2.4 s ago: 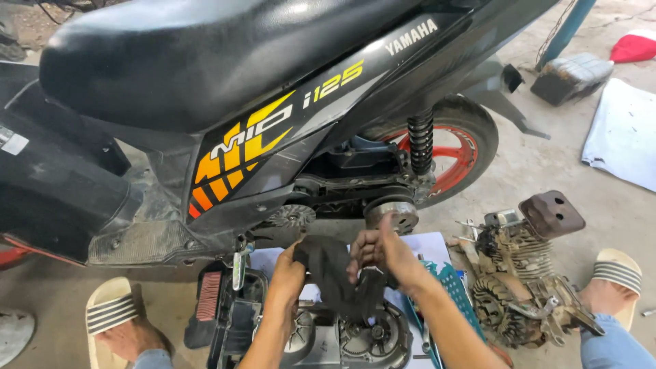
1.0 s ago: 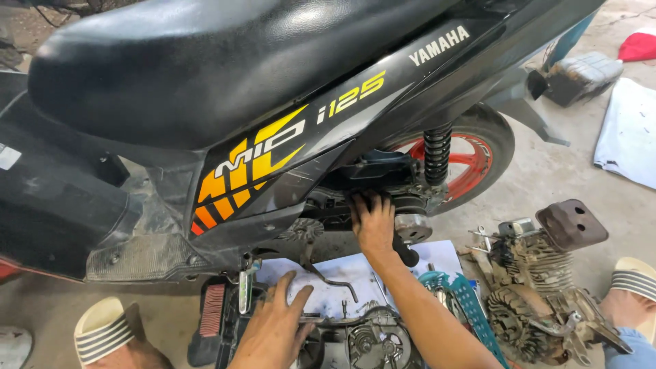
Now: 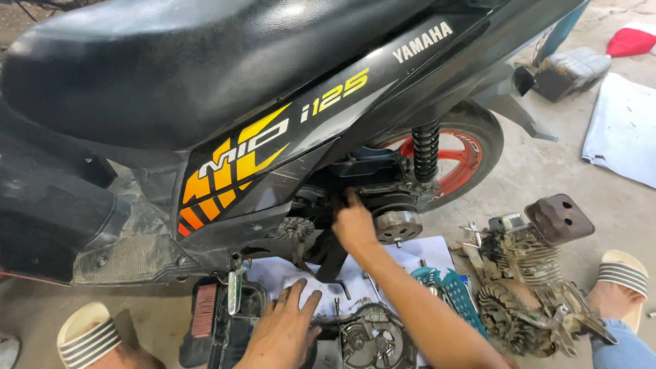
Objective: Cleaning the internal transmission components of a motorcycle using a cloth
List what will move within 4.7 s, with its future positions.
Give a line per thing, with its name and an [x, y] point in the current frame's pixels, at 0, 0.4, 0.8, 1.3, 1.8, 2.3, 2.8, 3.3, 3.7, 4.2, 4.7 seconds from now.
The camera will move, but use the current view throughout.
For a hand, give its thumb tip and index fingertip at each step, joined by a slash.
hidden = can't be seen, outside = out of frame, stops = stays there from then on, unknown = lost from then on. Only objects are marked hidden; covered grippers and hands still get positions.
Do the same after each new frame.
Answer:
dark cleaning cloth: [329, 253] [360, 233] [354, 250] [367, 256] [366, 259] [360, 247] [372, 257] [366, 256] [356, 253] [334, 257] [328, 251]
left hand: [312, 333]/[316, 292] [307, 337]/[307, 296] [312, 335]/[313, 296] [312, 333]/[313, 295] [313, 335]/[315, 297] [312, 332]/[312, 293] [320, 311]/[314, 262] [321, 331]/[322, 284] [321, 332]/[328, 275] [322, 336]/[326, 291] [319, 337]/[323, 291]
right hand: [342, 222]/[339, 202] [363, 202]/[376, 192] [357, 206]/[360, 192] [361, 201]/[363, 190] [360, 216]/[362, 201] [350, 213]/[346, 199] [360, 217]/[366, 209] [370, 214]/[371, 199] [363, 214]/[371, 212] [333, 209]/[334, 201] [322, 205]/[322, 192]

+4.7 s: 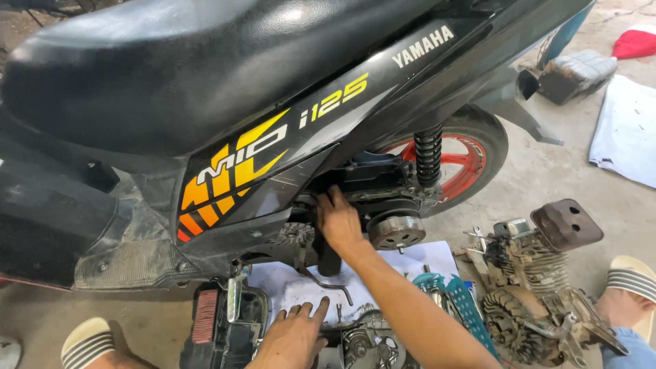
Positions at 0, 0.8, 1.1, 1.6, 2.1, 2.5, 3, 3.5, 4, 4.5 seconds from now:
dark cleaning cloth: [328, 256] [350, 274] [372, 259] [358, 255] [356, 272] [366, 255] [368, 260] [360, 254] [360, 245] [370, 248]
right hand: [322, 210]/[322, 197] [332, 215]/[331, 204] [363, 218]/[366, 209] [365, 211]/[367, 197] [333, 214]/[335, 202] [360, 203]/[364, 194] [359, 219]/[357, 202] [362, 215]/[355, 200] [377, 215]/[378, 204] [374, 205]/[368, 193]

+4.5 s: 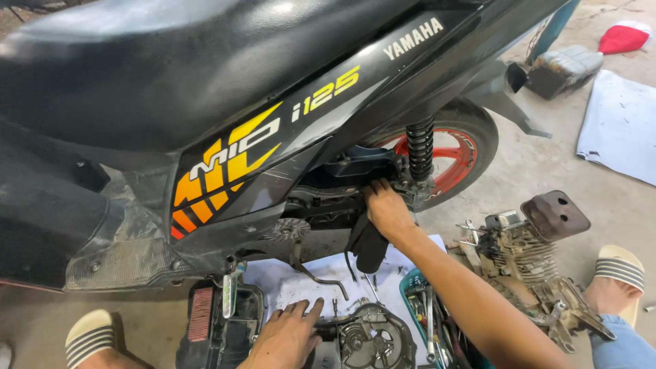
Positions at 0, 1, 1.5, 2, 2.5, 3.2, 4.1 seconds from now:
dark cleaning cloth: [367, 244] [374, 244] [369, 239] [363, 250] [362, 252] [329, 248] [346, 244]
right hand: [370, 201]/[364, 188] [378, 203]/[378, 185] [391, 202]/[391, 198] [375, 210]/[380, 203] [360, 207]/[363, 192] [339, 207]/[346, 198] [360, 211]/[357, 194]

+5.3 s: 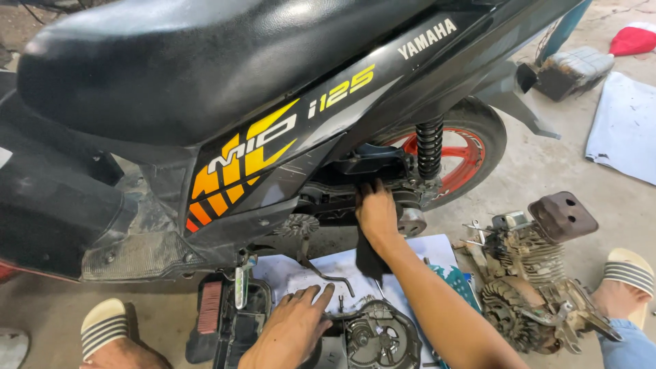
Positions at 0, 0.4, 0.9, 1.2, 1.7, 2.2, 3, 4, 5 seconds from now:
dark cleaning cloth: [369, 256] [336, 239] [328, 244] [360, 210] [313, 249] [328, 244] [325, 248] [337, 246] [363, 286]
left hand: [325, 325]/[329, 286] [321, 321]/[326, 284] [321, 323]/[324, 284] [321, 323]/[325, 283] [320, 324]/[325, 287] [317, 326]/[319, 285] [317, 319]/[321, 282] [315, 320]/[321, 284] [331, 279]/[322, 267]
right hand: [361, 198]/[365, 189] [344, 195]/[349, 188] [333, 203]/[333, 195] [362, 215]/[370, 192] [310, 212]/[307, 204] [300, 214]/[296, 211] [285, 216]/[276, 206] [325, 205]/[318, 189] [381, 270]/[374, 263]

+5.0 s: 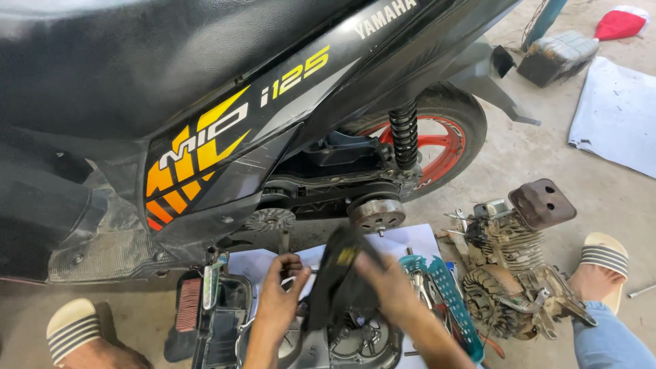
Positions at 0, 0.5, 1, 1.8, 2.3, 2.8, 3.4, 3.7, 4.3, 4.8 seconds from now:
dark cleaning cloth: [340, 279] [370, 140] [370, 130] [324, 155] hidden hidden [380, 140] [370, 142] [348, 147] [329, 151]
left hand: [308, 272]/[300, 261] [293, 273]/[290, 266] [291, 263]/[289, 255] [284, 264]/[283, 256] [286, 263]/[286, 257] [288, 263]/[290, 258] [292, 272]/[294, 269] [300, 272]/[301, 268] [305, 283]/[305, 279] [300, 291]/[300, 287]
right hand: [359, 262]/[352, 255] [307, 139]/[316, 138] [323, 147]/[325, 143] [325, 150]/[328, 148] [322, 158]/[324, 152] [323, 147]/[325, 138] [324, 150]/[338, 156] [316, 154]/[321, 151] [324, 151]/[325, 146] [337, 142]/[342, 141]

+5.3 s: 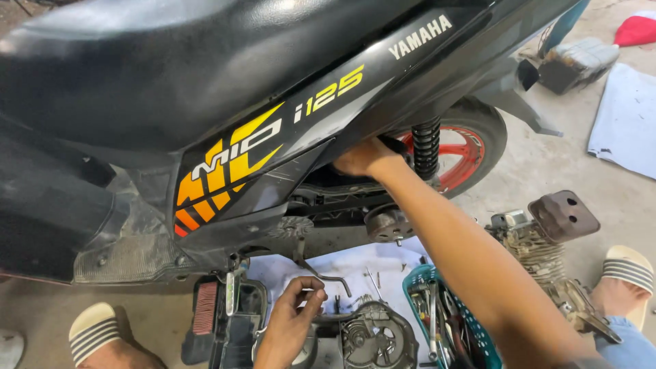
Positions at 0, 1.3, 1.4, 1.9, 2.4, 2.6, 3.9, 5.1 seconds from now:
dark cleaning cloth: [394, 147] [400, 157] [331, 169] [350, 164] [342, 175] [386, 154] [339, 172] [338, 176]
left hand: [322, 296]/[322, 291] [326, 286]/[327, 282] [323, 291]/[324, 285] [325, 285]/[327, 282] [327, 299]/[327, 294] [326, 300]/[327, 294] [325, 293]/[326, 285] [334, 247]/[329, 232]
right hand: [338, 174]/[342, 171] [337, 172]/[340, 168] [340, 169]/[342, 165] [344, 165]/[344, 162] [340, 168]/[339, 163] [339, 169]/[341, 167] [333, 164]/[338, 159] [335, 163]/[336, 158]

